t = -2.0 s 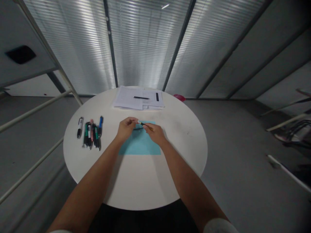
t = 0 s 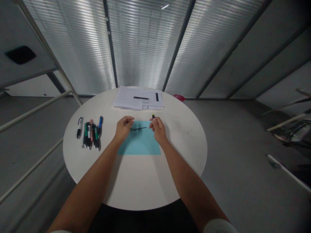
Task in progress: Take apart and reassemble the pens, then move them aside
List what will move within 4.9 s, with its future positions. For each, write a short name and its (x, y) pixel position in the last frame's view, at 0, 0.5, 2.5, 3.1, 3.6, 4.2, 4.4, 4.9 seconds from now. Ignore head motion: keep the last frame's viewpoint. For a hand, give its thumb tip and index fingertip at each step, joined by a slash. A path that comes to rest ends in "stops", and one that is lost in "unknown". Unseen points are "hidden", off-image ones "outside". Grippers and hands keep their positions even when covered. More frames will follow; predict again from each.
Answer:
yellow pen barrel with black grip: (154, 119) (153, 124) (149, 126) (154, 121) (150, 124) (150, 125) (147, 127) (148, 128)
thin black ink refill: (139, 128) (139, 128) (140, 127) (141, 120) (140, 121) (137, 121) (137, 123) (138, 124)
left hand: (132, 123)/(134, 119) (124, 120)/(125, 118) (127, 123)/(129, 119) (128, 120)/(129, 116) (136, 119)/(135, 121) (133, 117)/(132, 117) stops
right hand: (155, 119)/(150, 121) (153, 125)/(150, 123) (147, 128)/(147, 126) (151, 121)/(150, 121) (146, 124)/(146, 123) (147, 126)/(144, 122) (143, 128)/(142, 122) (143, 127)/(141, 124)

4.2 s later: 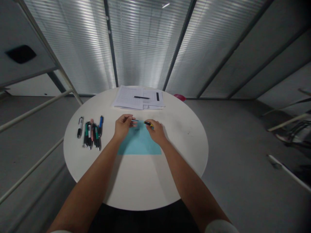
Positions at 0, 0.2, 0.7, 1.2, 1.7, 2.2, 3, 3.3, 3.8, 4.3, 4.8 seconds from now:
thin black ink refill: (137, 120) (138, 123) (138, 123) (137, 123) (139, 123) (149, 114) (143, 121) (143, 122) (143, 121) (142, 121) hidden
left hand: (133, 117)/(132, 116) (135, 118)/(134, 117) (134, 117)/(133, 117) (133, 117)/(132, 117) (136, 119)/(136, 118) (133, 123)/(138, 123) (139, 130)/(139, 128) (139, 131)/(139, 129) (138, 127)/(139, 127) (134, 121)/(135, 121) (138, 122)/(138, 122)
right hand: (147, 125)/(145, 122) (143, 127)/(142, 121) (143, 127)/(141, 124) (144, 127)/(139, 121) (144, 127)/(139, 122) (152, 120)/(149, 116) (147, 124)/(145, 122) stops

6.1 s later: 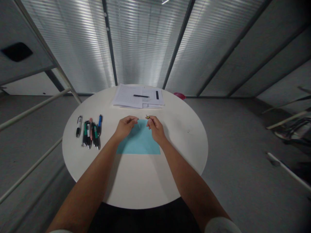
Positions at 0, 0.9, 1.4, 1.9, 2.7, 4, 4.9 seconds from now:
yellow pen barrel with black grip: (151, 120) (151, 126) (150, 125) (147, 124) stops
thin black ink refill: (146, 116) (150, 113) (156, 112) hidden hidden hidden hidden
right hand: (150, 119)/(146, 118) (153, 118)/(148, 115) (156, 116)/(150, 114) (145, 123)/(140, 118) (145, 123)/(141, 117) (143, 124)/(142, 121) (143, 125)/(142, 123)

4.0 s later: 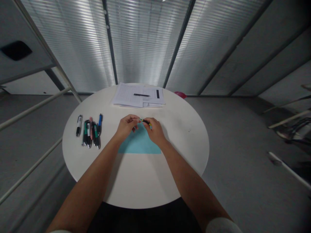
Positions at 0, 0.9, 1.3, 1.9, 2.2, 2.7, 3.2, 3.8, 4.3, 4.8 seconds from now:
yellow pen barrel with black grip: (148, 124) (147, 124) (148, 125) (143, 123) (140, 122) (147, 116) (145, 117) (141, 122) stops
left hand: (141, 120)/(139, 119) (141, 122)/(139, 121) (142, 121)/(140, 121) (137, 117)/(137, 115) (134, 115)/(134, 112) (131, 121)/(129, 118) (133, 124)/(133, 124) (130, 112)/(131, 111) (126, 111)/(127, 110) (124, 110)/(125, 109)
right hand: (144, 123)/(142, 120) (143, 124)/(142, 122) (143, 124)/(141, 122) (142, 126)/(140, 121) (141, 126)/(139, 127) (145, 120)/(145, 121) (143, 122)/(142, 122) (142, 125)/(140, 123) stops

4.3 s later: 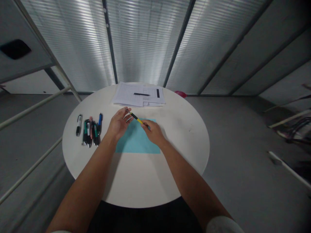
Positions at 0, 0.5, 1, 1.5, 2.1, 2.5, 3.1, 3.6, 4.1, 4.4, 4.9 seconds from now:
small silver pen tip cone: (129, 110) (128, 110) (130, 112) (128, 112) (129, 113) (131, 113) (131, 113) (134, 115) (136, 117) stops
left hand: (126, 110)/(127, 109) (124, 110)/(125, 108) (130, 112)/(130, 112) (128, 111)/(129, 112) (129, 112)/(129, 113) (131, 113)/(132, 112) (132, 113)/(134, 113) (135, 115)/(137, 115) (136, 117)/(139, 116) (138, 118)/(140, 117) (139, 118)/(141, 118)
right hand: (142, 125)/(139, 122) (142, 125)/(140, 122) (142, 125)/(140, 122) (144, 123)/(142, 120) (143, 123)/(142, 121) (143, 124)/(141, 122) (143, 121)/(140, 127) (143, 123)/(143, 128) stops

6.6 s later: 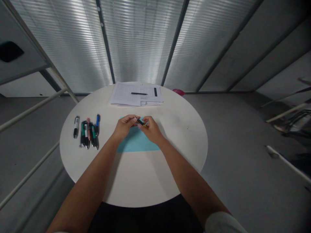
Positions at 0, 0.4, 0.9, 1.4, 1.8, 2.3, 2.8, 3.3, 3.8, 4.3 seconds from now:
yellow pen barrel with black grip: (144, 124) (143, 122) (142, 122) (141, 122) (139, 122) (139, 122) (146, 117) (151, 118) (158, 117) (162, 121)
small silver pen tip cone: (137, 118) (135, 118) (135, 119) (133, 117) (131, 116) (130, 116) (135, 118) (138, 122) (145, 120) (151, 125)
left hand: (137, 119)/(139, 118) (136, 118)/(137, 117) (136, 118)/(136, 116) (133, 115)/(134, 115) (132, 115)/(132, 117) (131, 115)/(131, 118) (136, 117)/(134, 120) (140, 123)/(139, 122) (128, 118)/(130, 117) (127, 118)/(129, 117)
right hand: (140, 125)/(142, 121) (141, 123)/(140, 123) (141, 124)/(141, 124) (142, 124)/(141, 123) (141, 125)/(141, 120) (142, 124)/(141, 122) (155, 111)/(153, 115) (163, 112)/(154, 117) (172, 112)/(161, 117) (169, 109)/(166, 119)

